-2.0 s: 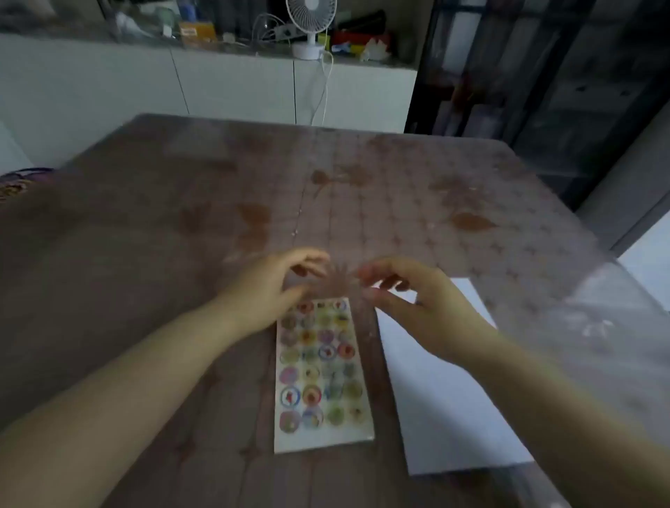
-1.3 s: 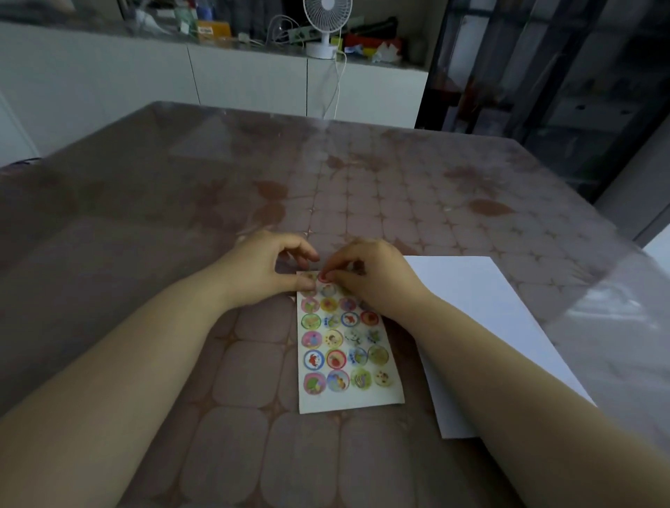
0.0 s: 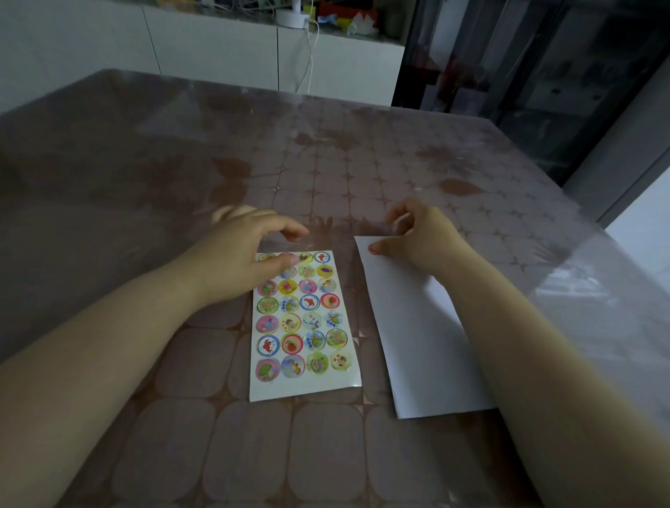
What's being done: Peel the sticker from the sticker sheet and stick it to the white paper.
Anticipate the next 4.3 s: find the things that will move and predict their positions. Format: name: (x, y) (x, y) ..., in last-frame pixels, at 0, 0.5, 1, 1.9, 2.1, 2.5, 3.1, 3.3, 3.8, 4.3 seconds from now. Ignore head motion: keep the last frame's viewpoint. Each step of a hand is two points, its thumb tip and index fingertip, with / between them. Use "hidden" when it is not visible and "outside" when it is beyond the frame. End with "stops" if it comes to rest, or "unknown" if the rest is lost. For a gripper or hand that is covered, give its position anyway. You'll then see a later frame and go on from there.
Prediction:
pale sticker with yellow-black figure: (306, 258) (306, 258) (306, 258) (309, 258) (308, 257) (308, 255) (396, 241) (396, 246) stops
left hand: (300, 257)/(313, 229) (291, 255)/(306, 224) (289, 256)/(302, 221) (301, 265)/(307, 224) (301, 263)/(306, 228) (293, 241)/(305, 221) (289, 248)/(302, 224) (284, 250)/(295, 232) (280, 251)/(289, 231) (279, 264)/(282, 256)
right hand: (368, 247)/(381, 226) (375, 234)/(383, 240) (351, 227)/(348, 229) (309, 246)/(302, 246) (306, 246)/(301, 248) (306, 253)/(303, 238) (393, 237)/(392, 236) (392, 241)/(393, 239) (391, 242)/(394, 237) (410, 217)/(412, 213)

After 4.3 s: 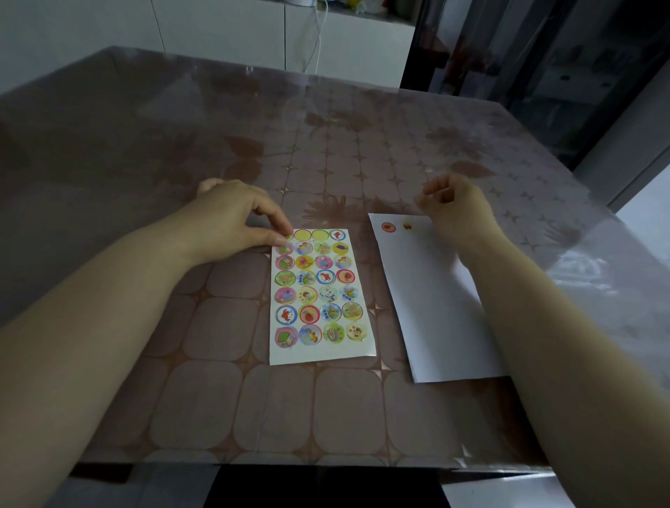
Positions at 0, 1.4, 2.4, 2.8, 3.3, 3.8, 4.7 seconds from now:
yellow cartoon sticker: hidden (281, 233) (286, 229) (422, 172) (431, 224) (427, 225) hidden
left hand: (293, 238)/(297, 230) (288, 245)/(289, 225) (296, 253)/(289, 227) (293, 245)/(289, 223) (297, 236)/(304, 210) (298, 238)/(306, 211) (325, 243)/(336, 215)
right hand: (422, 195)/(424, 191) (269, 220)/(292, 231) (289, 220)/(290, 225) (416, 169)/(426, 173) (426, 220)/(432, 228) (424, 221)/(444, 219) (340, 223)/(341, 217)

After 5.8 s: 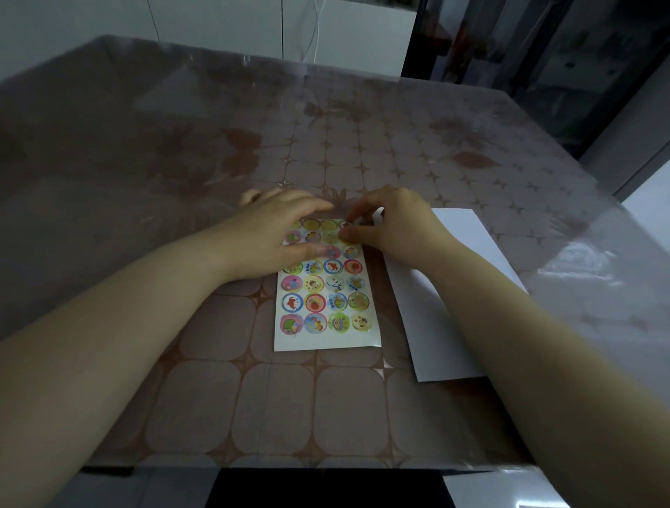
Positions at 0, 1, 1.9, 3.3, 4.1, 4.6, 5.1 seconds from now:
blue-ringed sticker with red figure: (347, 224) (355, 224) (455, 218) (445, 221) stops
left hand: (336, 249)/(338, 201) (331, 243)/(340, 209) (326, 232)/(333, 202) (291, 251)/(303, 207) (305, 251)/(298, 208) (304, 253)/(299, 212) (297, 244)/(299, 206)
right hand: (336, 228)/(344, 217) (342, 229)/(346, 214) (449, 217)/(451, 216) (286, 227)/(290, 217) (292, 222)/(295, 206) (292, 217)/(295, 205) (283, 220)/(285, 210)

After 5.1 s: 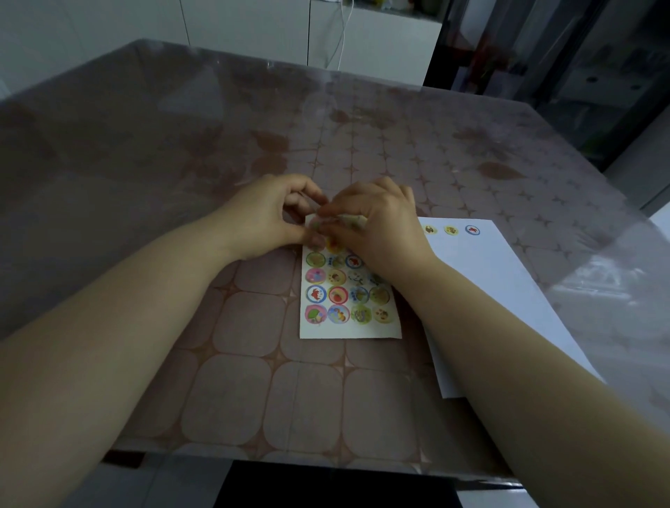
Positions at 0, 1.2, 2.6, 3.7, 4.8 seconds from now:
sticker sheet: (348, 274) (350, 272) (347, 287) (352, 280) (363, 282)
pink round sticker: (317, 224) (329, 217) (416, 244) hidden hidden
left hand: (324, 246)/(328, 209) (325, 241)/(330, 207) (333, 258)/(353, 204) (341, 260)/(359, 190) (336, 232)/(353, 199)
right hand: (313, 222)/(314, 213) (321, 211)/(318, 212) (407, 234)/(435, 226) (339, 239)/(338, 230) (343, 233)/(348, 231)

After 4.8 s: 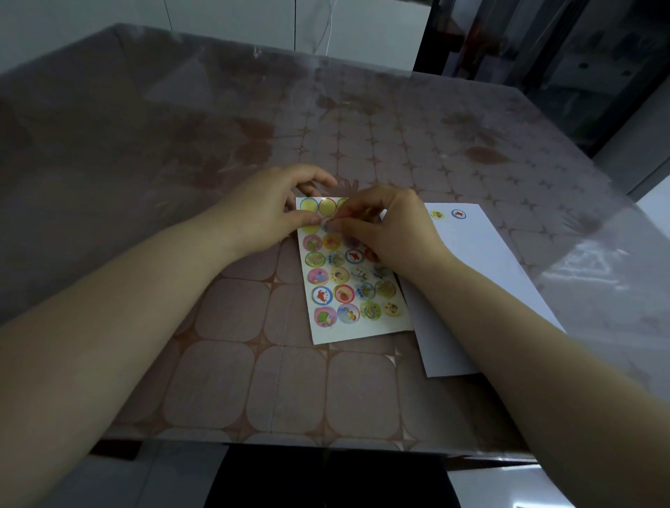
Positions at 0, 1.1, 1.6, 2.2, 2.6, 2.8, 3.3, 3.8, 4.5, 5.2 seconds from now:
sticker sheet: (350, 268) (338, 260) (339, 261) (341, 264) (341, 277) (341, 280) (340, 276) (342, 268) (336, 275) (346, 278)
light blue round sticker: (331, 224) (427, 224) (424, 229) stops
left hand: (322, 218)/(339, 184) (318, 226)/(336, 181) (316, 225)/(336, 179) (321, 232)/(341, 181) (321, 231)/(350, 174) (335, 238)/(353, 178) (339, 223)/(351, 186) (334, 214)/(340, 180) (333, 220)/(345, 183) (358, 254)/(362, 196)
right hand: (328, 219)/(333, 217) (424, 217)/(427, 219) (420, 225)/(425, 226) (407, 215)/(420, 209) (346, 237)/(355, 209) (343, 240)/(355, 219) (340, 234)/(349, 208) (338, 217)/(340, 209) (342, 222)/(344, 216) (348, 227)/(349, 224)

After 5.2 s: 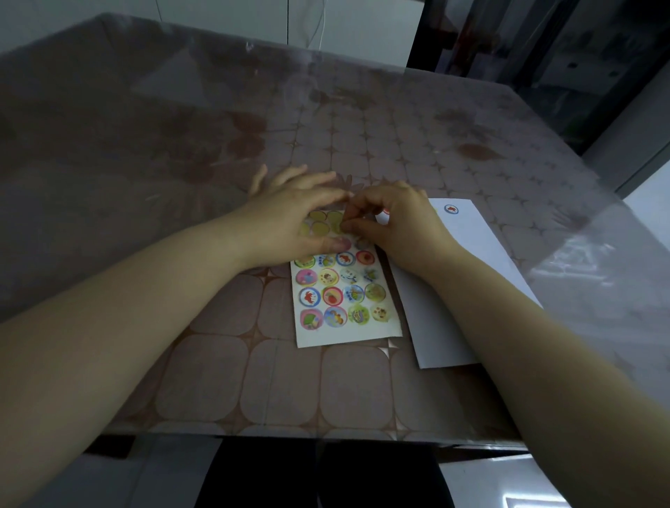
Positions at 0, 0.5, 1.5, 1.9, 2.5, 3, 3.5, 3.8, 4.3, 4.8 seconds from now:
green round sticker: (344, 225) (344, 224) (450, 216) (445, 223) (441, 224) hidden hidden hidden hidden hidden
left hand: (351, 247)/(355, 190) (347, 246)/(344, 212) (348, 247)/(351, 188) (349, 246)/(351, 190) (347, 241)/(349, 197) (348, 244)/(350, 208) (350, 247)/(351, 196) (350, 250)/(354, 209) (346, 249)/(357, 207) (349, 250)/(352, 225)
right hand: (341, 221)/(343, 218) (341, 218)/(343, 217) (446, 212)/(447, 211) (434, 219)/(437, 213) (430, 207)/(448, 197) (352, 221)/(349, 213) (350, 223)/(348, 213) (355, 220)/(355, 221) (364, 213)/(360, 213) (362, 209)/(358, 208)

